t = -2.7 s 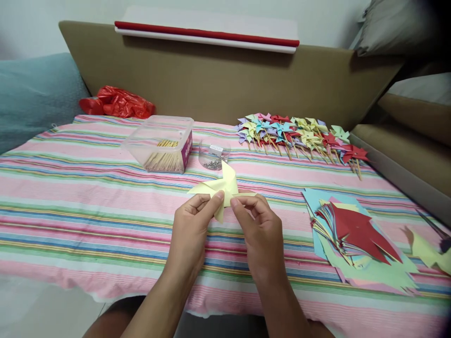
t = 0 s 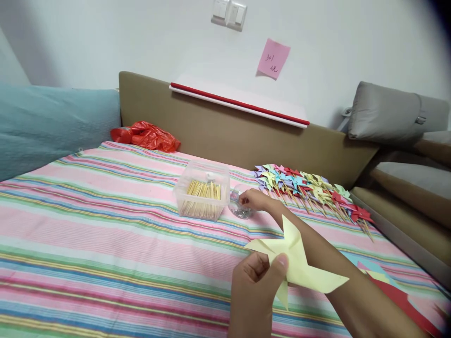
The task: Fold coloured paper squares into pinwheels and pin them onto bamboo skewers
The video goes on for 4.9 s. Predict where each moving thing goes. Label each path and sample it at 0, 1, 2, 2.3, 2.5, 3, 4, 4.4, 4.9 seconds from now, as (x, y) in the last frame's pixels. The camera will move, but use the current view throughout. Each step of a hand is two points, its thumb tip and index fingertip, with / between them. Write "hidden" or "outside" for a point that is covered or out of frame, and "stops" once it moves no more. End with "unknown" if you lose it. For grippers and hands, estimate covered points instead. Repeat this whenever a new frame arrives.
yellow paper pinwheel: (290, 260) (293, 258) (289, 236) (303, 247) (300, 250) (321, 251) (323, 250) (323, 247) (326, 250)
left hand: (290, 253)/(283, 279) (293, 252)/(289, 275) (294, 236)/(284, 237) (309, 248)/(298, 253) (307, 251)/(294, 259) (329, 253)/(313, 262) (330, 253)/(318, 264) (329, 250)/(318, 258) (332, 253)/(320, 260)
right hand: (238, 206)/(240, 205) (237, 210)/(239, 209) (322, 283)/(323, 289) (323, 286)/(315, 278) (327, 287)/(318, 284) (339, 296)/(328, 278) (365, 292)/(352, 283) (344, 304)/(321, 289) (336, 300)/(335, 309)

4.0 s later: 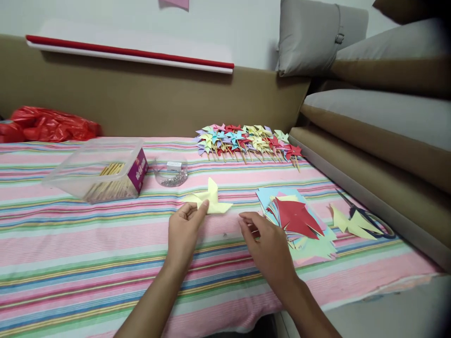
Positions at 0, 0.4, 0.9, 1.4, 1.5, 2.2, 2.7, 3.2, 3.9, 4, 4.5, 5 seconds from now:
yellow paper pinwheel: (209, 202) (210, 199) (213, 201) (213, 202) (212, 202) (230, 211) (234, 212) stops
small metal pin: (225, 235) hidden hidden hidden hidden (232, 214) (236, 217) hidden hidden hidden hidden hidden
left hand: (211, 203)/(205, 215) (212, 200)/(207, 210) (214, 202)/(209, 211) (214, 204)/(208, 214) (214, 203)/(208, 214) (231, 211)/(221, 224) (235, 214)/(223, 227) (238, 217)/(232, 222) (239, 219)/(222, 231) stops
right hand: (244, 224)/(237, 220) (237, 238)/(220, 233) (233, 237)/(229, 244) (233, 239)/(231, 247) (233, 237)/(231, 244) (238, 218)/(233, 220) (241, 219)/(236, 222) (244, 218)/(239, 223) (244, 217)/(240, 222) (243, 218)/(241, 222) (242, 220)/(241, 220) (243, 222)/(238, 223)

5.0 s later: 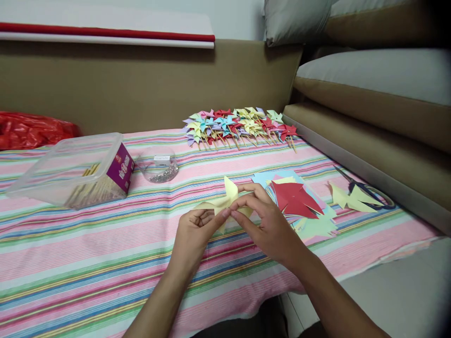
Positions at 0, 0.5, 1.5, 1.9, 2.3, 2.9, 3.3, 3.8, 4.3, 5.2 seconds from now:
yellow paper pinwheel: (227, 203) (231, 206) (233, 203) (234, 203) (235, 202) (235, 206) (236, 207) stops
left hand: (231, 210)/(215, 226) (235, 216)/(231, 216) (237, 213)/(218, 229) (236, 213)/(220, 230) (236, 213)/(221, 231) (234, 213)/(234, 213) (233, 214)/(235, 207) (233, 214)/(236, 207) (233, 215)/(235, 214) (230, 215)/(234, 211)
right hand: (235, 212)/(229, 214) (234, 213)/(232, 218) (237, 208)/(234, 215) (239, 210)/(237, 217) (239, 209)/(242, 208) (237, 210)/(243, 195) (236, 212)/(233, 206) (237, 212)/(233, 207) stops

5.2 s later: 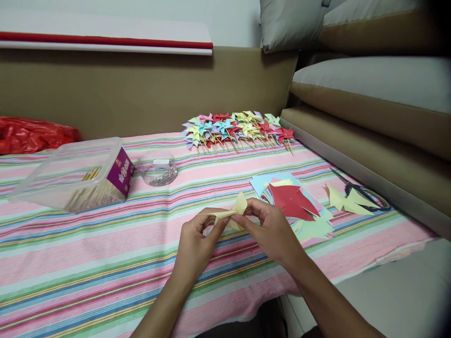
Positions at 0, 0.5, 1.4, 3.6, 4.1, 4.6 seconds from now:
yellow paper pinwheel: (234, 213) (225, 228) (223, 230) (206, 181) (209, 180) (221, 172)
bamboo skewer: hidden hidden hidden hidden (78, 135) (175, 196)
left hand: (228, 218)/(232, 214) (215, 226)/(225, 219) (215, 227)/(225, 223) unknown
right hand: (233, 214)/(231, 213) (244, 219)/(230, 220) (243, 225)/(227, 225) (205, 176)/(206, 176) (209, 177)/(210, 174) (221, 171)/(217, 170)

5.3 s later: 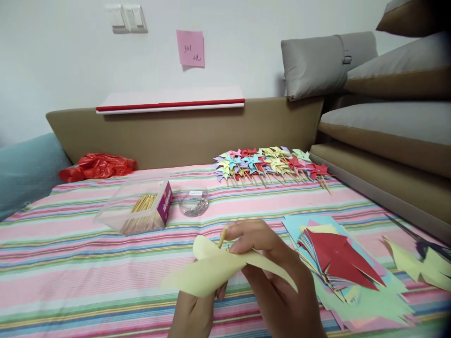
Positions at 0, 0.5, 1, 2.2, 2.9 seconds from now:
yellow paper pinwheel: (227, 263) (228, 264) (227, 265) (236, 245) (195, 205)
small metal pin: hidden (230, 248) (230, 250) hidden (196, 205)
bamboo skewer: (221, 242) (223, 247) (224, 248) hidden (199, 235)
left hand: (217, 266)/(218, 295) (214, 270)/(215, 295) (217, 269)/(211, 294) (205, 268)/(218, 272) (203, 238)/(214, 244)
right hand: (243, 255)/(233, 255) (246, 256)/(236, 257) (245, 257)/(236, 259) (240, 243)/(251, 231) (218, 252)/(218, 267)

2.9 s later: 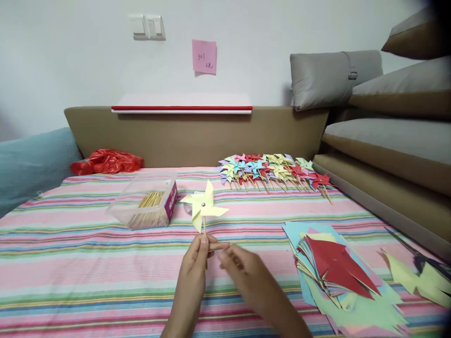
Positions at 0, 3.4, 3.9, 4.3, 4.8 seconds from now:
yellow paper pinwheel: (204, 204) (206, 170) stops
bamboo skewer: (205, 232) (207, 179) stops
right hand: (222, 249)/(221, 263) (206, 188)/(210, 184) (205, 189)/(208, 185) (242, 181)/(244, 184) (323, 251)/(324, 240)

